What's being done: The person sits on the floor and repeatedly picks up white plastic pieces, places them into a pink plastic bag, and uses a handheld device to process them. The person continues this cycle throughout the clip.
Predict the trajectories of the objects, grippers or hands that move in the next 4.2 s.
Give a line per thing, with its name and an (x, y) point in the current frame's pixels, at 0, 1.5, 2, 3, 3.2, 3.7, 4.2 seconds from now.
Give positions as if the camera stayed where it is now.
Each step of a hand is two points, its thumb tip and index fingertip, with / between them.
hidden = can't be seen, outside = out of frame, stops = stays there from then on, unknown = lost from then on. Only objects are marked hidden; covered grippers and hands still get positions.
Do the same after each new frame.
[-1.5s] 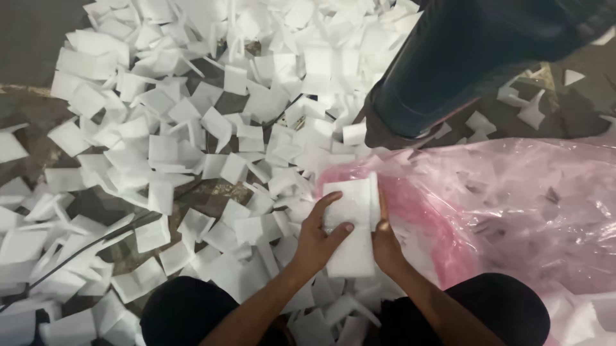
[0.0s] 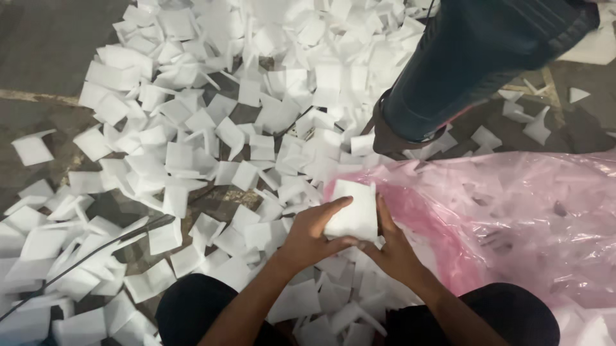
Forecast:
white foam corner piece: (352, 210) (345, 192) (344, 212) hidden hidden hidden hidden
folded white foam piece: hidden hidden hidden hidden (338, 209) (350, 233) (336, 217)
flat white foam square: hidden hidden hidden hidden hidden (379, 221) (393, 220)
left hand: (356, 242)/(350, 197) (345, 185)/(333, 159) (336, 227)/(326, 195) (308, 223)/(300, 210) (317, 205)/(310, 183) (333, 225)/(333, 207) (333, 229)/(329, 206)
right hand: (359, 243)/(382, 195) (370, 203)/(366, 177) (364, 235)/(370, 202) (415, 275)/(408, 241) (408, 256)/(405, 222) (363, 263)/(369, 228) (381, 250)/(395, 198)

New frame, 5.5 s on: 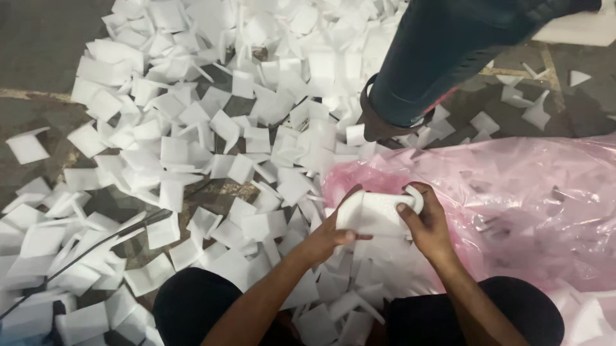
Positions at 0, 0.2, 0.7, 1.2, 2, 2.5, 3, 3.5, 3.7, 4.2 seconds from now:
folded white foam piece: (373, 214) (365, 210) (372, 163) (371, 187) (372, 204) (366, 218) (356, 199) (344, 210) (346, 211) (348, 163)
flat white foam square: (416, 198) (412, 197) (424, 145) (411, 175) (415, 191) (404, 205) (388, 195) (373, 198) (375, 189) (376, 154)
left hand: (348, 230)/(358, 189) (344, 210)/(357, 201) (344, 155)/(362, 150) (353, 198)/(361, 181) (334, 218)/(354, 178) (349, 206)/(356, 194) (340, 203)/(332, 176) (354, 221)/(339, 188) (350, 208)/(341, 181) (354, 151)/(344, 128)
right hand: (398, 208)/(403, 191) (398, 206)/(400, 189) (410, 151)/(413, 135) (398, 179)/(401, 167) (398, 196)/(404, 183) (392, 214)/(399, 186) (387, 207)/(398, 181) (386, 208)/(375, 182) (391, 200)/(371, 181) (388, 150)/(367, 141)

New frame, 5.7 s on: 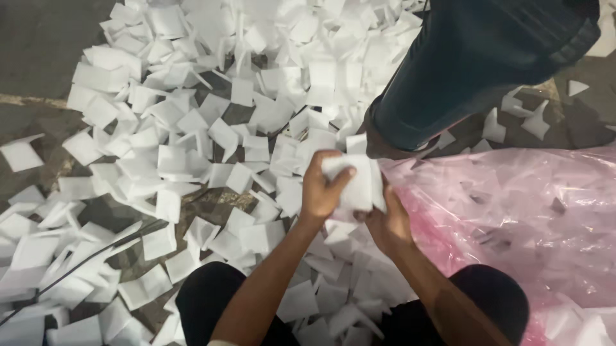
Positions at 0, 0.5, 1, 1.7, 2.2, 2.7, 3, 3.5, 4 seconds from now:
folded white foam piece: (347, 183) (352, 155) (342, 216) hidden hidden hidden hidden hidden hidden
flat white foam square: (378, 186) (375, 170) hidden hidden hidden hidden hidden hidden hidden
folded white foam piece: hidden hidden hidden hidden hidden (322, 207) (352, 224) (358, 218) (364, 200)
flat white foam square: hidden hidden hidden hidden (344, 231) (382, 187) (400, 209) (383, 206) (393, 183)
left hand: (352, 170)/(340, 156) (354, 143)/(342, 131) (346, 216)/(334, 194) (269, 214)/(259, 195) (292, 217)/(291, 210) (315, 201)/(323, 192) (344, 226)/(343, 206) (359, 229)/(351, 200) (366, 192)/(358, 165)
right hand: (391, 184)/(369, 171) (387, 162)/(365, 157) (355, 235)/(372, 200) (485, 189)/(484, 173) (353, 228)/(356, 217) (392, 185)/(391, 182) (411, 208)/(408, 187) (397, 224)/(389, 197) (409, 193)/(382, 185)

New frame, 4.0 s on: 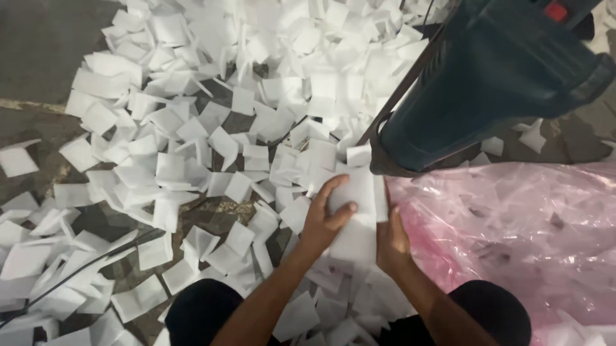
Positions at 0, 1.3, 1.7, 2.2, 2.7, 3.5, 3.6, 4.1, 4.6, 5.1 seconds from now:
folded white foam piece: (351, 213) (342, 236) (342, 219) (346, 168) (340, 234) hidden hidden hidden hidden hidden
flat white foam square: (381, 198) hidden (371, 223) (373, 186) hidden hidden hidden hidden hidden hidden
folded white foam piece: hidden hidden hidden hidden hidden hidden hidden (320, 225) (338, 229) (345, 238)
flat white foam square: hidden hidden hidden hidden hidden hidden hidden hidden (394, 229) (372, 231)
left hand: (353, 206)/(346, 181) (347, 252)/(326, 206) (348, 213)/(335, 188) (349, 163)/(335, 144) (347, 231)/(334, 204) (291, 228)/(278, 206) (292, 232)/(280, 208) (314, 234)/(307, 208) (334, 232)/(330, 221) (357, 260)/(339, 226)
right hand: (396, 208)/(371, 200) (361, 254)/(369, 217) (378, 226)/(362, 207) (382, 170)/(360, 175) (358, 251)/(366, 228) (439, 233)/(428, 222) (380, 266)/(376, 249) (378, 267)/(368, 257) (409, 231)/(403, 214) (382, 257)/(378, 219)

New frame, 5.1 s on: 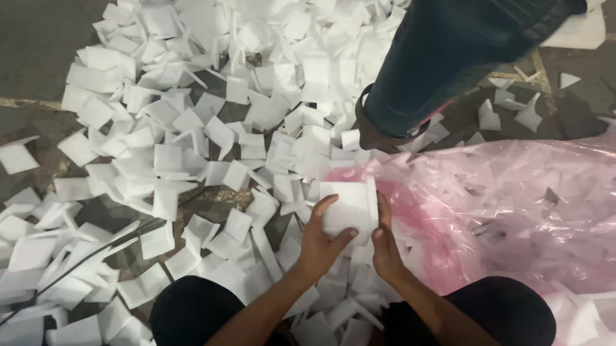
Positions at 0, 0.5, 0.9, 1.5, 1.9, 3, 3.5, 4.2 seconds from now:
folded white foam piece: (345, 210) (350, 206) (352, 167) (350, 204) (348, 205) (350, 152) (342, 196) hidden
flat white foam square: (372, 204) (380, 186) (381, 165) hidden hidden (378, 170) hidden hidden
left hand: (355, 231)/(338, 198) (355, 210)/(340, 179) (358, 162)/(346, 138) (355, 231)/(343, 188) (354, 235)/(330, 180) (356, 143)/(336, 117) (352, 193)/(335, 163) (250, 235)/(244, 226)
right hand: (381, 228)/(378, 192) (394, 204)/(368, 195) (394, 161)/(366, 159) (363, 239)/(380, 195) (367, 236)/(380, 196) (389, 157)/(366, 154) (356, 218)/(371, 187) (490, 157)/(489, 139)

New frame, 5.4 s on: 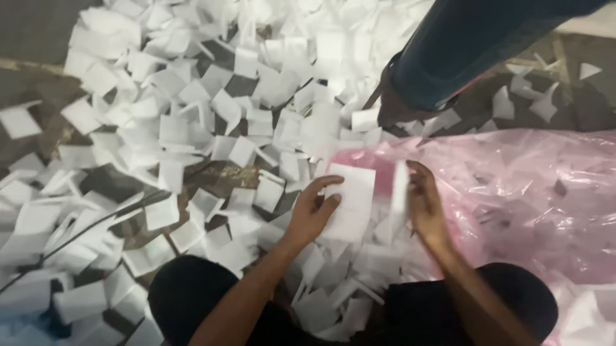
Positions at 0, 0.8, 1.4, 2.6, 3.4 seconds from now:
folded white foam piece: (348, 202) (347, 195) (358, 197) (360, 168) (357, 193)
flat white foam square: (399, 190) (390, 185) (382, 180) hidden hidden
left hand: (338, 199)/(341, 183) (342, 192)/(333, 172) (366, 214)/(347, 175) (371, 192)/(351, 146) (361, 207)/(344, 166)
right hand: (407, 194)/(407, 176) (370, 225)/(354, 199) (385, 202)/(383, 169) (386, 183)/(386, 153) (373, 213)/(386, 178)

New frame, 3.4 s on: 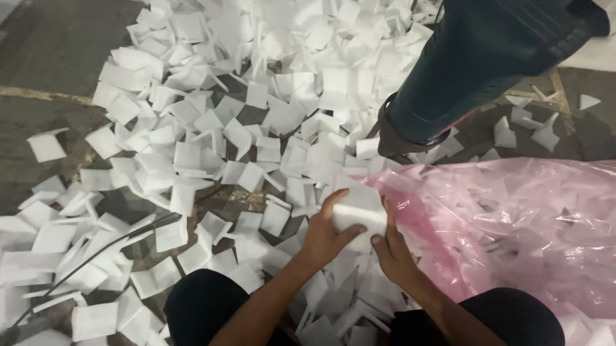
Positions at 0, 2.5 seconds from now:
left hand: (364, 229)/(346, 189) (143, 299)/(115, 307)
right hand: (376, 235)/(388, 201) (390, 160)/(388, 150)

